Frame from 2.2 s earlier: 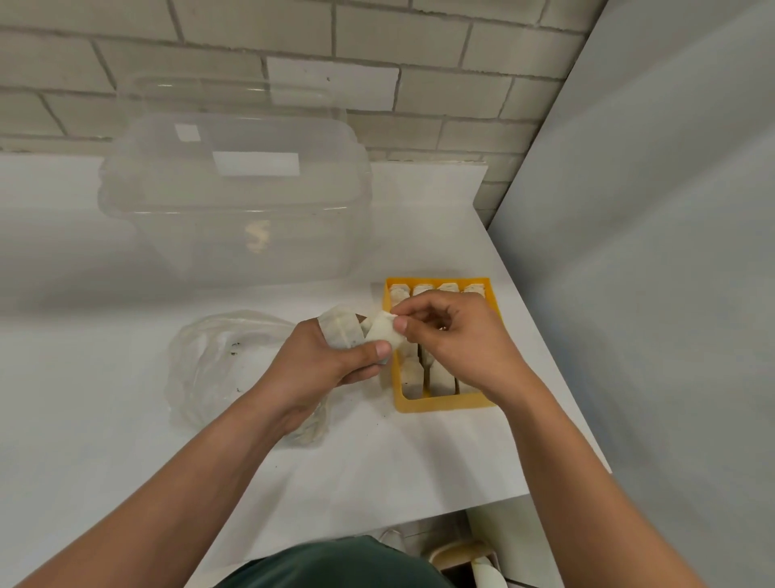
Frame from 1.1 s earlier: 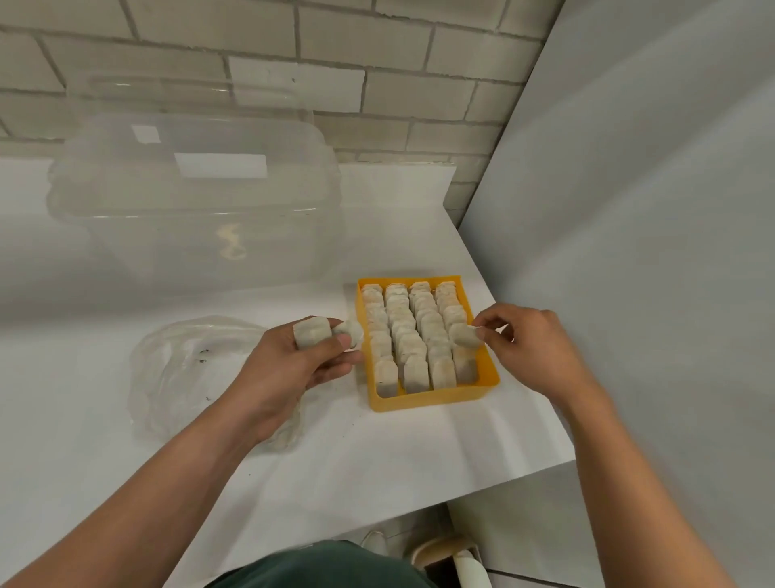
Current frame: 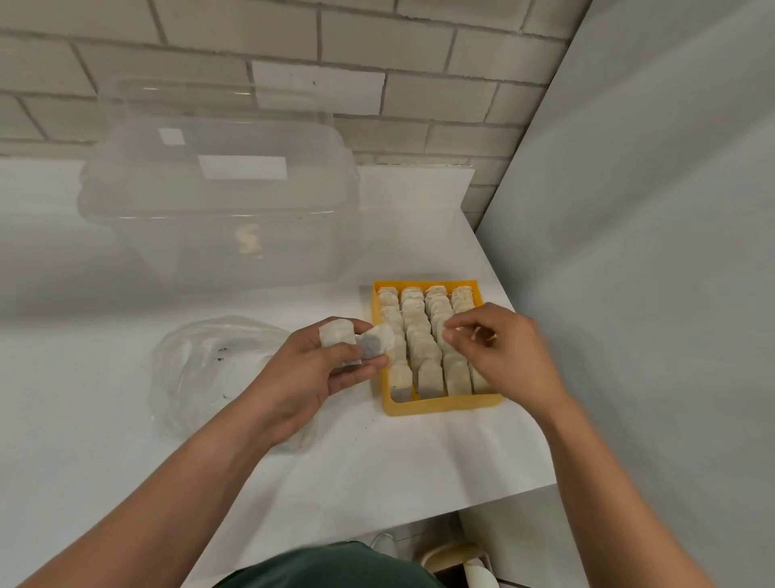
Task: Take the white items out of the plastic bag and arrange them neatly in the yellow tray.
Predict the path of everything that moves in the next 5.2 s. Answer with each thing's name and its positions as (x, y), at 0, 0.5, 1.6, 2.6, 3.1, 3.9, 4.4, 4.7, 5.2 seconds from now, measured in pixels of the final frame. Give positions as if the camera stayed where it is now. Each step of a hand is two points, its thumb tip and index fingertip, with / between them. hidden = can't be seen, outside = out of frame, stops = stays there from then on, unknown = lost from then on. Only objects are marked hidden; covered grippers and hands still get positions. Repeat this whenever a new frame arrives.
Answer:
white tea bag: (377, 341) (373, 348) (447, 331) (482, 368) hidden hidden hidden hidden hidden
white tea bag: (337, 333) (335, 343) (347, 347) (360, 345) (378, 353) (395, 348) (424, 352) (461, 332) (490, 376)
left hand: (361, 352)/(372, 337) (357, 357)/(369, 343) (360, 356)/(360, 338) (359, 337)/(373, 335) (382, 349)/(387, 327) (390, 356)/(403, 343) (423, 361)/(426, 350) (435, 380)/(415, 326) (425, 396)/(388, 329)
right hand: (448, 333)/(445, 326) (390, 335)/(380, 337) (468, 320)/(460, 314) (484, 360)/(479, 347) (402, 349)/(397, 318) (408, 344)/(402, 337) (434, 348)/(431, 332) (477, 319)/(469, 319) (500, 359)/(489, 361)

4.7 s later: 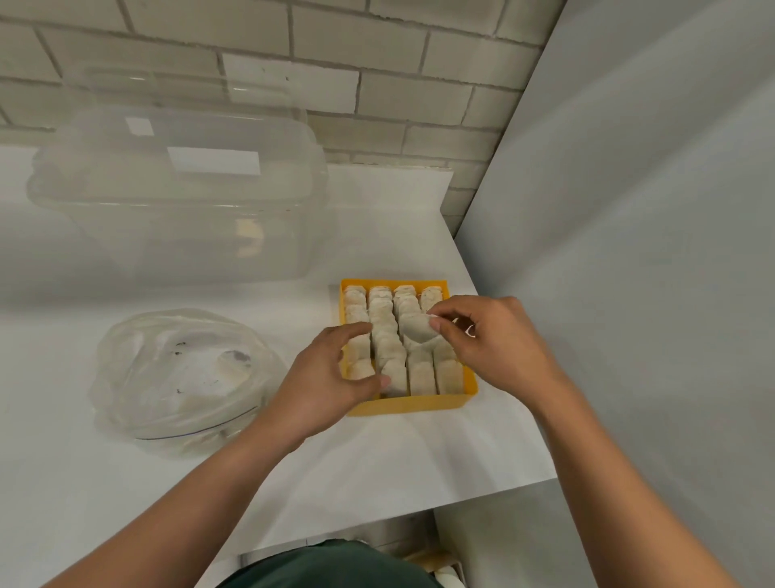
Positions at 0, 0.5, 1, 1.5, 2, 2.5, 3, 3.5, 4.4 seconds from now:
clear plastic bag: (188, 378) (188, 378) (188, 378) (188, 378) (188, 378) (180, 377) (140, 371) (190, 392) (188, 394)
white tea bag: (419, 330) (453, 377) stops
left hand: (390, 378)/(374, 323) (383, 395)/(351, 327) (384, 396)/(352, 329) (381, 394)/(358, 334) (200, 358)/(202, 338) (173, 426)/(163, 351) (187, 398)/(208, 385) (212, 421)/(194, 404) (185, 447)/(203, 372)
right hand: (435, 317)/(428, 317) (463, 359)/(453, 362) (454, 350)/(448, 349) (451, 365)/(446, 357) (271, 353)/(285, 334) (229, 370)/(248, 316) (223, 385)/(199, 380) (228, 398)/(218, 387) (196, 440)/(192, 414)

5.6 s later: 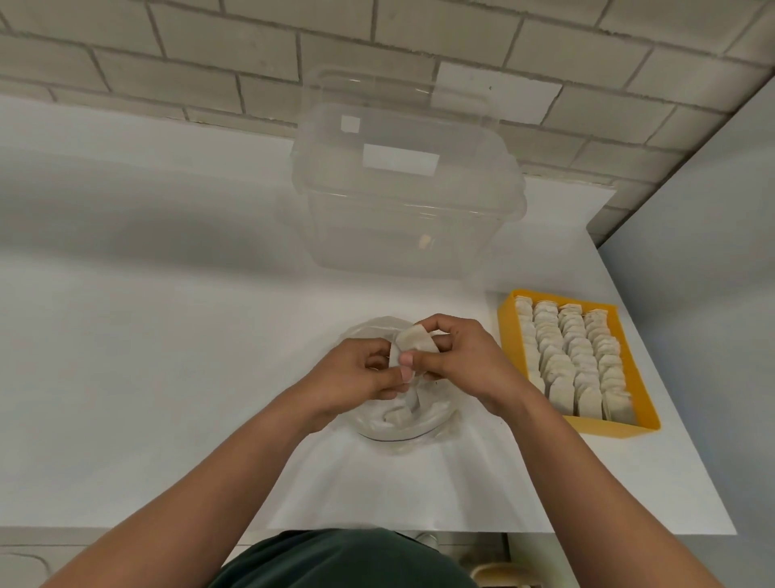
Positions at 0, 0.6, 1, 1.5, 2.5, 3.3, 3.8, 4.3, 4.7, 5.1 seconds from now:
white tea bag: (415, 343) (438, 336) (458, 354) (489, 354) (526, 315) hidden hidden hidden hidden hidden
white tea bag: hidden hidden hidden hidden (463, 328) (506, 323) (548, 316) (526, 319) stops
left hand: (411, 372)/(416, 362) (403, 353)/(404, 319) (442, 364)/(451, 348) (478, 363)/(481, 367) (475, 325)/(488, 323) (504, 329)/(500, 314) (539, 342)/(533, 318) (545, 402)/(521, 344) (545, 394)/(528, 341) (422, 348)/(437, 340)
right hand: (402, 359)/(407, 340) (448, 333)/(455, 320) (471, 339)/(463, 342) (504, 335)/(495, 327) (535, 300)/(533, 299) (539, 317)/(534, 300) (561, 324)/(560, 319) (537, 323)/(535, 320) (540, 316)/(547, 305) (495, 354)/(485, 344)

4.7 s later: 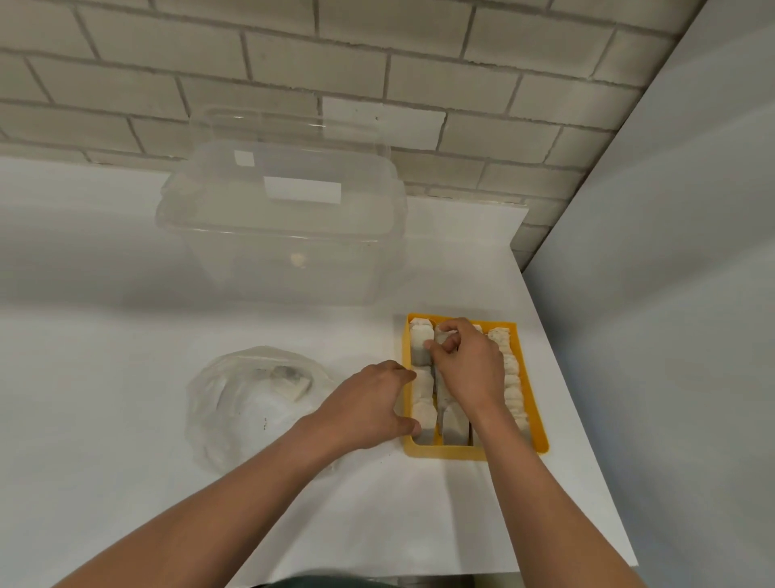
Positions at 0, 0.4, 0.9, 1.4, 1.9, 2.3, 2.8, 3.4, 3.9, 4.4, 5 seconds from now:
clear plastic bag: (260, 406) (260, 406) (272, 418) (273, 418) (285, 419) (292, 420) (286, 423) (274, 425) stops
white tea bag: hidden hidden hidden hidden hidden hidden (307, 383) (281, 393) (298, 374) (358, 384) (442, 360)
left hand: (423, 422)/(416, 367) (285, 381)/(301, 372) (281, 445)/(280, 414) (281, 451)/(282, 431) (286, 447)/(292, 433) (296, 457)/(303, 447) (252, 410)/(268, 393) (288, 411)/(309, 399) (295, 384)/(308, 362) (340, 369)/(359, 363) (373, 377)/(394, 370)
right hand: (429, 339)/(438, 328) (350, 384)/(341, 375) (328, 418)/(325, 419) (313, 429)/(301, 426) (335, 423)/(328, 432) (331, 412)/(318, 410) (299, 387)/(300, 374) (272, 411)/(265, 365) (306, 373)/(313, 369) (365, 377)/(368, 366) (456, 359)/(457, 352)

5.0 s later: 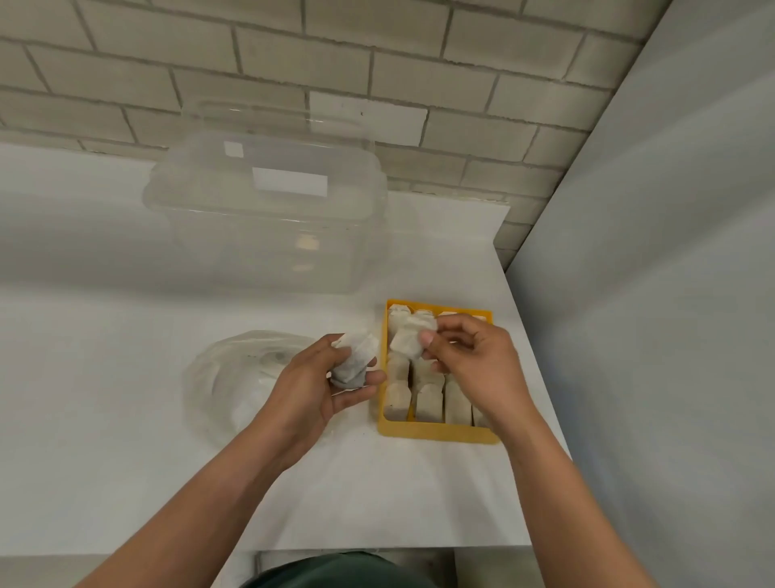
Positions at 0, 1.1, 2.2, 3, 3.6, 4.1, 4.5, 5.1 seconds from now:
white tea bag: (413, 336) (424, 324) hidden hidden hidden hidden hidden hidden
white tea bag: (355, 355) (346, 350) (373, 323) (425, 334) (421, 328) hidden hidden hidden
white tea bag: hidden hidden (341, 341) (331, 341) (339, 338) (364, 336) (387, 339) (429, 343)
white tea bag: hidden hidden hidden (311, 337) (315, 335) (336, 335) (344, 345) (343, 343)
left hand: (345, 350)/(366, 345) (336, 344)/(343, 333) (356, 343)/(366, 333) (331, 342)/(339, 330) (342, 338)/(345, 327) (356, 341)/(361, 330) (349, 352)/(363, 338) (342, 347)/(356, 332)
right hand: (425, 334)/(427, 329) (436, 313)/(441, 305) (376, 334)/(377, 336) (433, 340)/(434, 337) (431, 311)/(434, 304) (376, 338)/(373, 331) (395, 337)/(392, 329) (433, 340)/(441, 340)

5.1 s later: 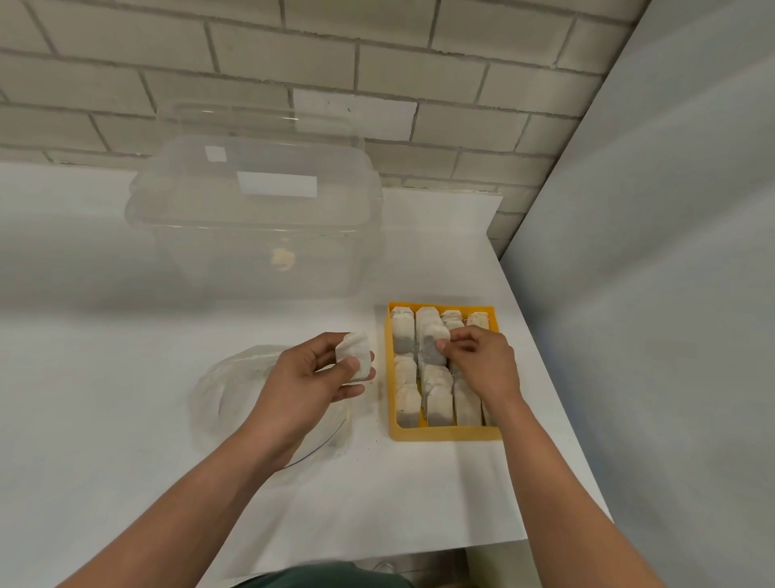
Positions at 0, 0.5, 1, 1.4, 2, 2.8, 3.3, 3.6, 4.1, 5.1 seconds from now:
clear plastic bag: (257, 402) (257, 402) (257, 402) (257, 402) (257, 402) (267, 405) (282, 403) (278, 398) (280, 398) (256, 394)
white tea bag: (354, 356) (356, 352) (395, 361) (439, 348) (438, 358) stops
left hand: (352, 360)/(365, 344) (357, 358)/(365, 343) (395, 367)/(389, 342) (412, 384)/(406, 353) (411, 418)/(404, 363) (247, 422)/(265, 409) (267, 421)/(282, 397) (315, 404)/(323, 390) (334, 405)/(332, 386) (230, 381)/(246, 368)
right hand: (439, 341)/(446, 340) (439, 334)/(454, 323) (408, 358)/(403, 337) (449, 344)/(446, 339) (440, 351)/(450, 333) (289, 411)/(303, 427) (340, 425)/(324, 403) (341, 423)/(340, 372) (329, 413)/(342, 353) (296, 387)/(280, 376)

